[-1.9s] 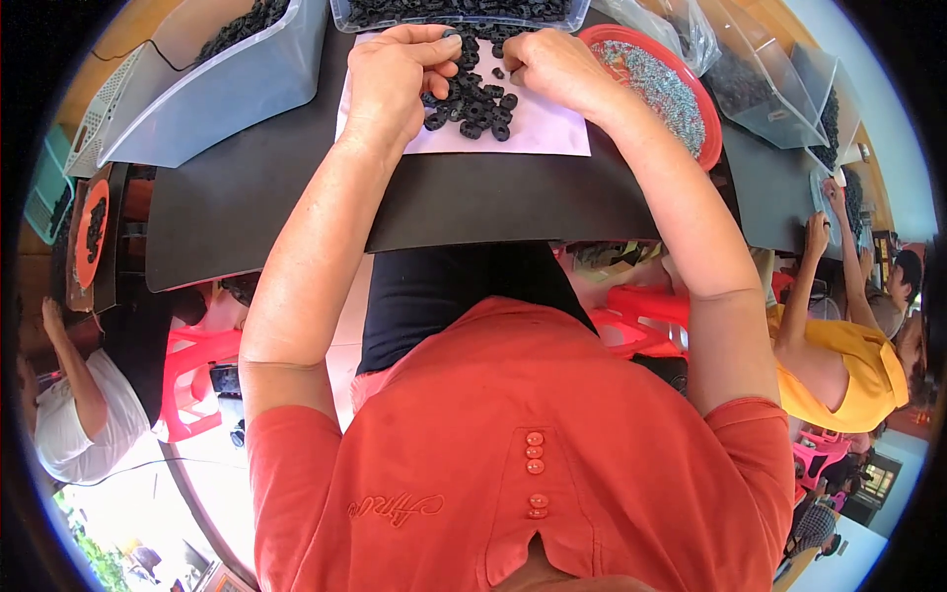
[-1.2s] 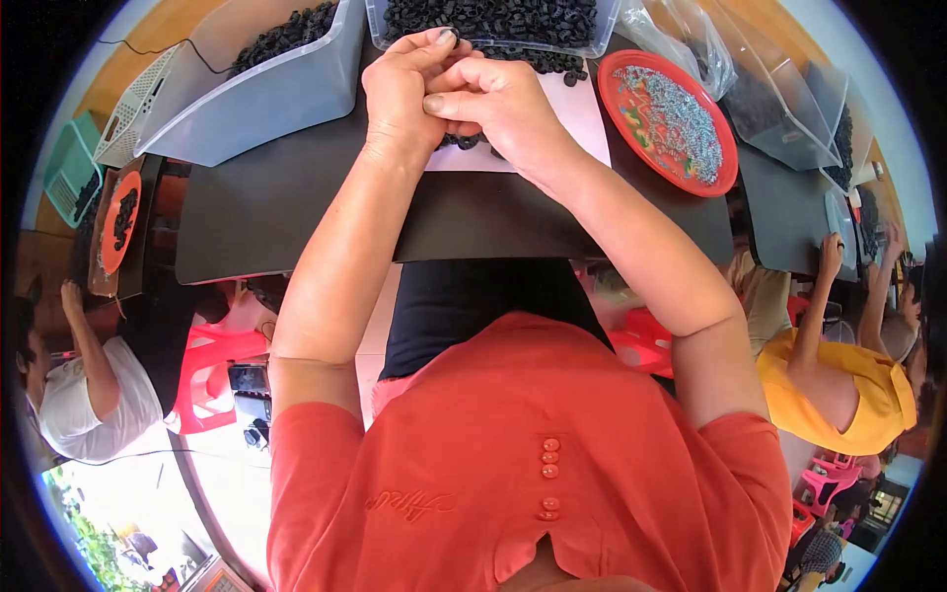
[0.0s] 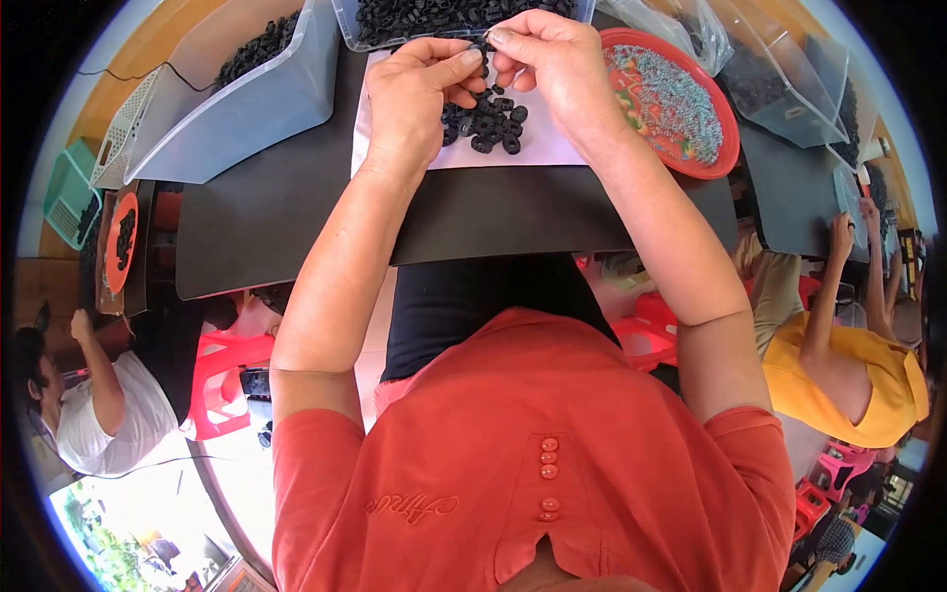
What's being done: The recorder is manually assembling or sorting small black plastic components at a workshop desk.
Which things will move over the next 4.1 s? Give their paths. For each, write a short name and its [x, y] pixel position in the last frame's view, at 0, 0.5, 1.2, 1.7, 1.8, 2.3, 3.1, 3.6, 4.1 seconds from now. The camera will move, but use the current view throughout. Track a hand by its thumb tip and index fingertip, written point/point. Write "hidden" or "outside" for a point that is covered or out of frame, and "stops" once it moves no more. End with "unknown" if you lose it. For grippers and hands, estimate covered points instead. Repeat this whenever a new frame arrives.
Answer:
small black plastic ring: [479, 50] [479, 58] [487, 64] [482, 70] [481, 63] [478, 59] [487, 63] [494, 52] [490, 55]
left hand: [472, 52]/[472, 50] [478, 61]/[477, 56] [485, 70]/[482, 68] [475, 73]/[471, 71] [473, 67]/[471, 66] [466, 59]/[468, 60] [479, 60]/[478, 74] [482, 49]/[488, 55] [472, 51]/[482, 62]
right hand: [493, 34]/[492, 45] [491, 43]/[486, 52] [504, 56]/[497, 55] [490, 69]/[493, 60] [490, 72]/[492, 61] [480, 80]/[490, 61] [466, 87]/[499, 76] [491, 69]/[510, 61] [487, 73]/[511, 64]

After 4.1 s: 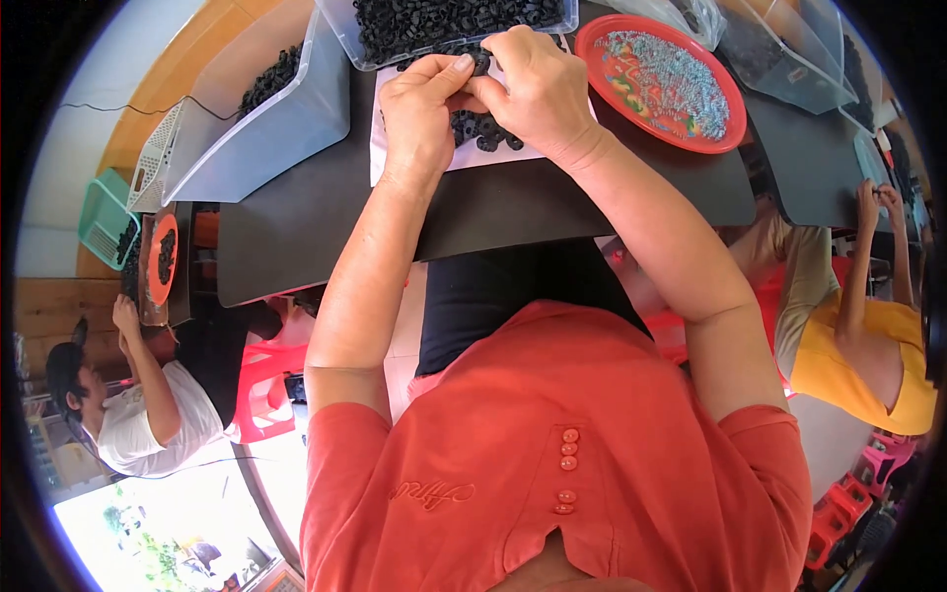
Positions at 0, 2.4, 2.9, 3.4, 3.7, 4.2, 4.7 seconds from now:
right hand: [480, 76]/[500, 65] [500, 31]/[507, 34] [528, 76]/[529, 65] [639, 102]/[629, 91] [635, 97]/[631, 92] [618, 100]/[614, 93] [625, 102]/[627, 99]

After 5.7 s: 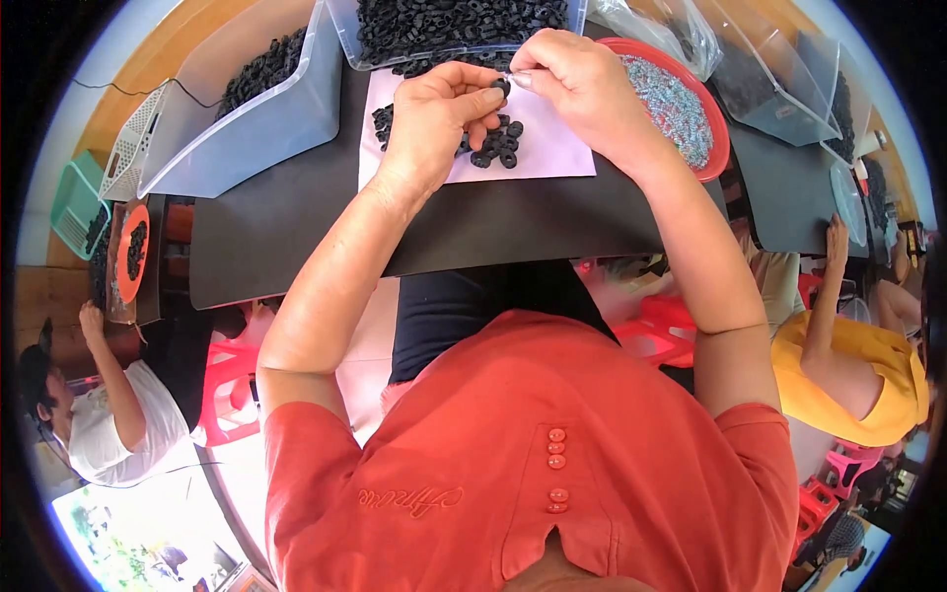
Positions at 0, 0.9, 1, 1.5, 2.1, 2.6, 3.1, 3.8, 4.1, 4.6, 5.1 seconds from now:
small black plastic ring: [500, 87] [442, 61] [440, 60] [469, 76] [475, 88] [476, 90] [482, 94] [472, 94] [474, 91] stops
small metal pin: [511, 75] [495, 68] [493, 68] [486, 64] [475, 77] [479, 79] hidden hidden hidden hidden hidden
left hand: [499, 91]/[501, 86] [430, 60]/[439, 58] [430, 60]/[438, 57] [460, 75]/[464, 72] [473, 93]/[473, 87] [477, 97]/[477, 92] [478, 101]/[478, 97] [469, 106]/[467, 99] [476, 101]/[472, 98] [482, 102]/[480, 96] [481, 101]/[481, 95]
right hand: [526, 73]/[528, 71] [501, 100]/[500, 95] [506, 102]/[497, 99] [493, 60]/[490, 66] [485, 72]/[480, 79] [488, 77]/[486, 74] [492, 86]/[488, 81] [483, 96]/[481, 86] [480, 100]/[487, 92] [494, 80]/[488, 77] [493, 82]/[490, 77]

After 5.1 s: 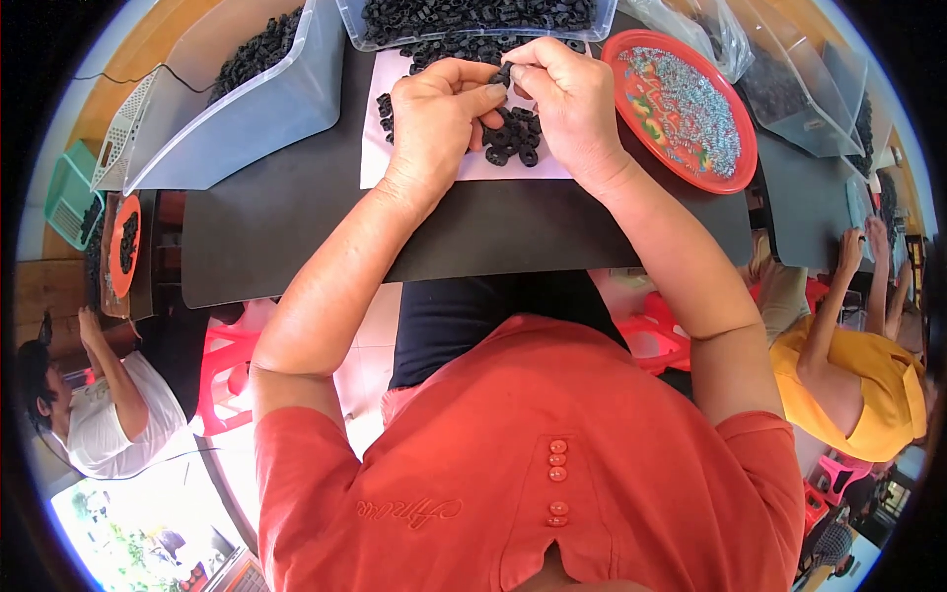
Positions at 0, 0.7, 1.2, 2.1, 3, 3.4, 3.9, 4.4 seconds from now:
right hand: [517, 69]/[513, 64] [522, 66]/[517, 59] [517, 79]/[513, 72] [522, 74]/[510, 64] [523, 67]/[517, 60] [515, 75]/[518, 69] [514, 82]/[513, 73] [507, 93]/[516, 84]

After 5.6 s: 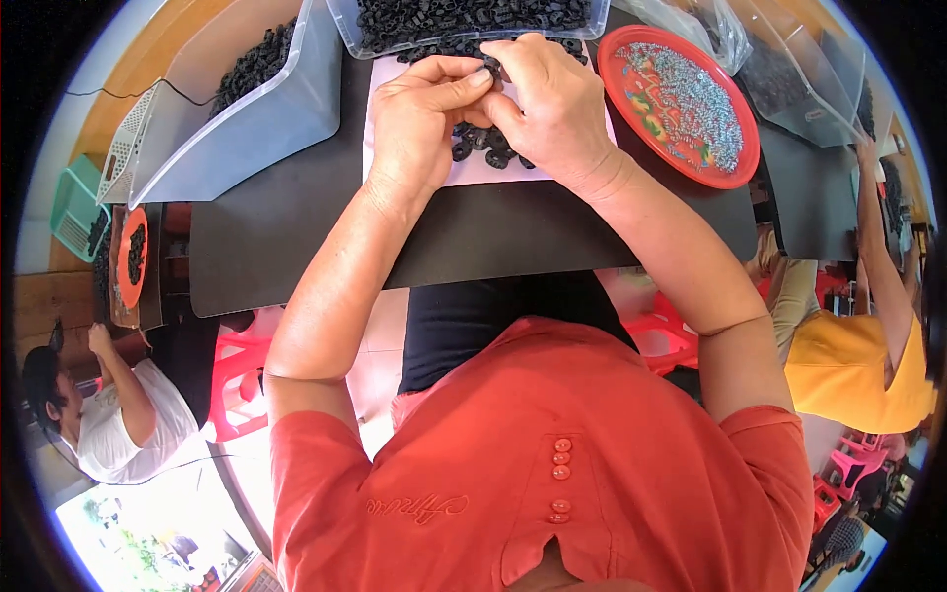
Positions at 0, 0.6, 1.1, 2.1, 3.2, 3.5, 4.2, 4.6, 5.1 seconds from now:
small black plastic ring: [493, 70] [496, 73] [238, 19] hidden hidden hidden hidden hidden hidden
small black plastic ring: hidden hidden hidden hidden [560, 72] [517, 73] [517, 89] [513, 82] [457, 50]
left hand: [481, 67]/[487, 68] [493, 74]/[495, 79] [237, 25]/[224, 13] [563, 69]/[555, 55] [559, 81]/[551, 70] [521, 79]/[518, 69] [521, 94]/[516, 88] [512, 84]/[511, 81] [453, 53]/[450, 52]
right hand: [492, 88]/[495, 54] [491, 95]/[502, 77] [644, 30]/[646, 22] [644, 115]/[643, 105] [650, 126]/[646, 122] [652, 124]/[650, 120] [522, 69]/[517, 69] [531, 65]/[522, 64] [553, 55]/[542, 52]

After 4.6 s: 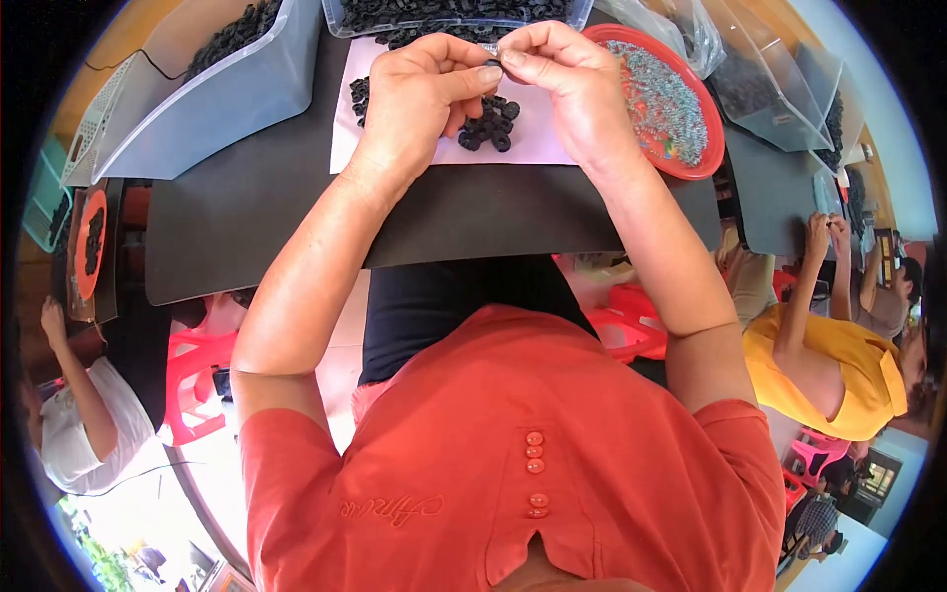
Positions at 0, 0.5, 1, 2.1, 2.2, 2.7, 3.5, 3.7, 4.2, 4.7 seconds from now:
small black plastic ring: [493, 67] [439, 34] [441, 38] [393, 25] [396, 27] [406, 25] [463, 57] [450, 49] [421, 33] [442, 42]
left hand: [492, 69]/[490, 66] [436, 36]/[431, 35] [437, 40]/[436, 42] [381, 25]/[379, 25] [383, 25]/[382, 24] [394, 27]/[395, 26] [463, 61]/[458, 54] [453, 60]/[452, 58] [408, 34]/[409, 35] [438, 47]/[437, 43]
right hand: [513, 51]/[503, 51] [532, 46]/[521, 42] [484, 57]/[484, 49] [450, 75]/[439, 68] [447, 78]/[435, 72] [455, 85]/[440, 81] [481, 51]/[464, 38] [465, 74]/[448, 51] [488, 55]/[482, 46] [492, 63]/[488, 53]

